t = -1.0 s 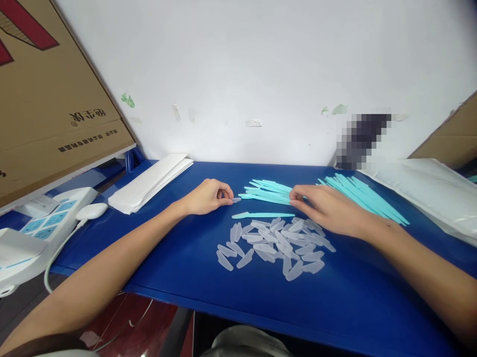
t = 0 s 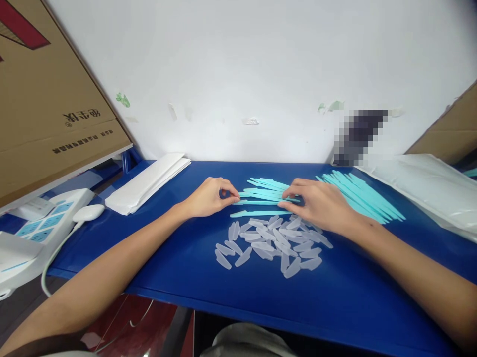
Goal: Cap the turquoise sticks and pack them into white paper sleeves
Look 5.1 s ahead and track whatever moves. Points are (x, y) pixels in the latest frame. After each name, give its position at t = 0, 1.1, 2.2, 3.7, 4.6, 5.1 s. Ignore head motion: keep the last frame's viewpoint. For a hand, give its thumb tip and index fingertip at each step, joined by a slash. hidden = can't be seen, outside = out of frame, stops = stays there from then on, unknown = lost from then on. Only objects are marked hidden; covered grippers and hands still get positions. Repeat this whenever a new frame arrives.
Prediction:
clear plastic cap: (236, 230) (237, 226) (239, 194) (240, 198) hidden hidden
clear plastic cap: hidden hidden (224, 229) (224, 229) (231, 208) (234, 190)
left hand: (241, 200)/(240, 202) (245, 241)/(242, 229) (239, 199)/(238, 199) (240, 197)/(239, 200) (227, 211)/(224, 209) (233, 192)/(228, 193)
right hand: (281, 201)/(286, 201) (291, 199)/(293, 205) (296, 189)/(302, 195) (289, 195)/(290, 202) (294, 192)/(295, 196) (295, 189)/(297, 193)

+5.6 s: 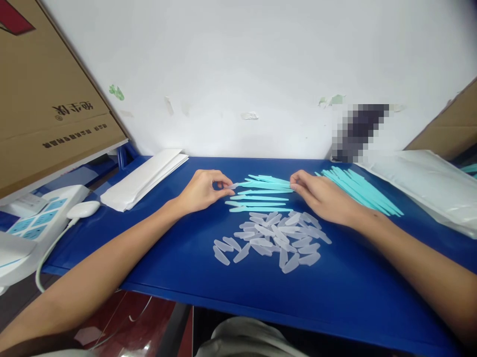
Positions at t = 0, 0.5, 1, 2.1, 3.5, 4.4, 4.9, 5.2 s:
turquoise stick: (265, 184) (265, 185) (262, 190) (261, 196) (261, 196) hidden hidden hidden
turquoise stick: hidden hidden hidden (266, 185) (266, 186) (262, 193) stops
clear plastic cap: hidden hidden hidden (249, 217) (232, 189) (236, 192) hidden hidden
left hand: (236, 193)/(233, 190) (235, 191)/(234, 190) (241, 196)/(239, 193) (243, 217)/(243, 219) (230, 189)/(226, 192) (235, 191)/(232, 193) (251, 217)/(256, 214) (257, 221)/(258, 220)
right hand: (294, 185)/(296, 189) (296, 183)/(299, 188) (290, 186)/(288, 191) (294, 184)/(298, 189) (293, 180)/(296, 188) (290, 189)/(291, 194) (296, 196)/(300, 201) (298, 184)/(301, 188)

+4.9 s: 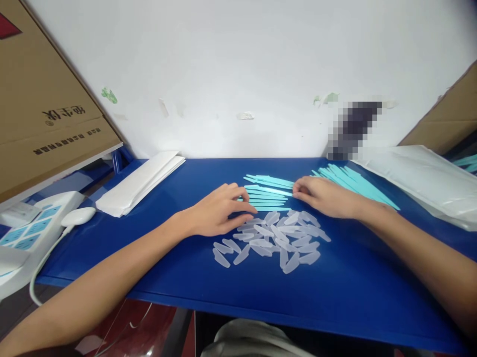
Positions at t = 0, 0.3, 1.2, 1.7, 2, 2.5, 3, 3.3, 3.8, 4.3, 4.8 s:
turquoise stick: (270, 182) (270, 178) (267, 179) (261, 187) (260, 193) (261, 193) (261, 193) (261, 193) (261, 193) hidden hidden
turquoise stick: hidden hidden hidden hidden hidden (277, 179) (275, 165) (271, 170) (266, 178) (266, 179) (260, 191)
clear plastic cap: (255, 221) (256, 222) (234, 178) (238, 185) (237, 190) hidden hidden hidden hidden hidden hidden
clear plastic cap: hidden hidden hidden hidden hidden (251, 223) (244, 198) (230, 174) (234, 180) (238, 182) (235, 189)
left hand: (250, 218)/(255, 215) (256, 222)/(258, 221) (231, 176)/(231, 181) (236, 182)/(237, 186) (236, 188)/(236, 193) (248, 220)/(252, 220) (245, 202)/(249, 200) (228, 178)/(234, 177) (234, 184)/(236, 183) (234, 184)/(237, 184) (237, 190)/(239, 191)
right hand: (294, 195)/(298, 200) (296, 183)/(298, 187) (294, 182)/(298, 188) (285, 189)/(288, 194) (295, 184)/(296, 186) (298, 179)/(297, 184) (300, 173)/(301, 180) (299, 176)/(298, 182) (296, 178)/(292, 183) (298, 177)/(291, 180) (289, 184)/(287, 189)

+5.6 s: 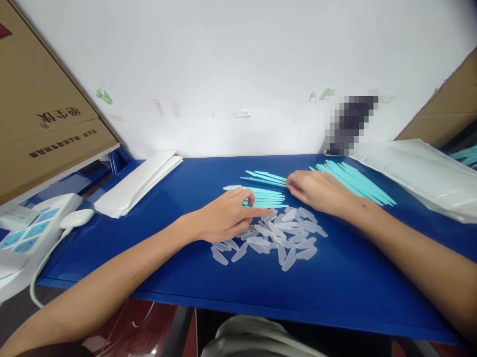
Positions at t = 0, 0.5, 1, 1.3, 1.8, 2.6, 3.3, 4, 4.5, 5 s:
turquoise stick: (267, 177) (265, 167) (266, 171) (263, 177) (263, 176) (257, 188) (258, 188) hidden hidden hidden
turquoise stick: hidden hidden hidden hidden hidden (266, 178) (267, 180) (268, 175) (264, 184) (262, 187)
clear plastic cap: (268, 215) (246, 212) (236, 191) (230, 180) (232, 179) (233, 186) (232, 187) hidden hidden hidden
clear plastic cap: hidden hidden (270, 215) (270, 215) (270, 215) (270, 215) (270, 215) (260, 208) (256, 207) (227, 175)
left hand: (250, 217)/(272, 216) (245, 214)/(242, 215) (242, 207)/(243, 209) (229, 183)/(230, 185) (230, 182)/(233, 182) (233, 185)/(235, 187) (259, 231)/(280, 216) (248, 216)/(261, 215) (252, 208)/(250, 209) (223, 180)/(223, 180)
right hand: (291, 186)/(294, 191) (298, 171)/(294, 174) (297, 173)/(296, 178) (295, 175)/(295, 180) (295, 175)/(295, 179) (288, 180)/(287, 185) (294, 185)/(295, 188) (298, 171)/(298, 175) (291, 185)/(292, 189) (288, 186)/(289, 190)

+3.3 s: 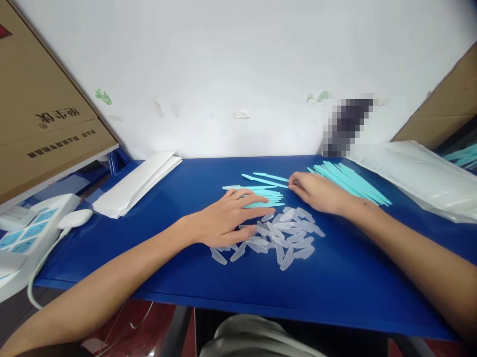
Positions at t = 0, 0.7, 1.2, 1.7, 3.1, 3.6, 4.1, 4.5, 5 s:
turquoise stick: (265, 180) (266, 175) (262, 184) (260, 188) (259, 175) (253, 188) (253, 182) (253, 182) hidden
clear plastic cap: (268, 215) (259, 208) (254, 207) (225, 176) (230, 175) (230, 184) (233, 180) (233, 180) hidden
clear plastic cap: hidden hidden hidden hidden hidden (245, 227) (245, 226) (248, 220) (230, 172)
left hand: (257, 231)/(277, 216) (246, 216)/(259, 215) (250, 208)/(249, 209) (222, 180)/(222, 181) (228, 181)/(228, 178) (230, 185)/(232, 184) (248, 227)/(251, 224) (243, 221)/(245, 223) (230, 176)/(233, 171)
right hand: (291, 185)/(293, 189) (296, 172)/(295, 175) (288, 186)/(290, 190) (286, 187)/(287, 191) (287, 177)/(292, 184) (292, 178)/(290, 176) (292, 182)/(294, 186) (298, 184)/(298, 190) (296, 176)/(294, 177)

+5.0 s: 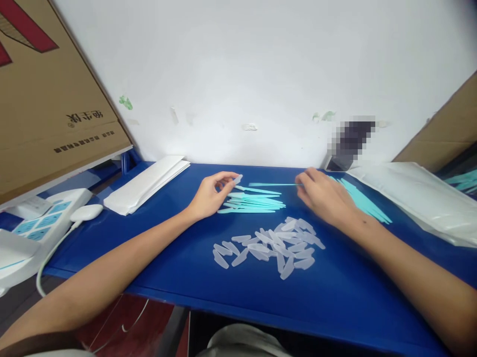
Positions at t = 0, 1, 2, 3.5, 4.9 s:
white paper sleeve: (147, 183) (147, 183) (155, 181) (149, 128) (277, 132)
bunch of capped turquoise sticks: hidden (256, 203) (244, 193) (271, 175) hidden
clear plastic cap: (238, 178) (243, 188) hidden hidden hidden
left hand: (238, 183)/(241, 178) (240, 184)/(243, 184) (177, 177)/(160, 162) (172, 135)/(189, 139) (216, 164)/(248, 188)
right hand: (301, 187)/(299, 189) (291, 188)/(287, 193) (252, 201)/(254, 197) (267, 181)/(278, 188) (289, 107)/(286, 118)

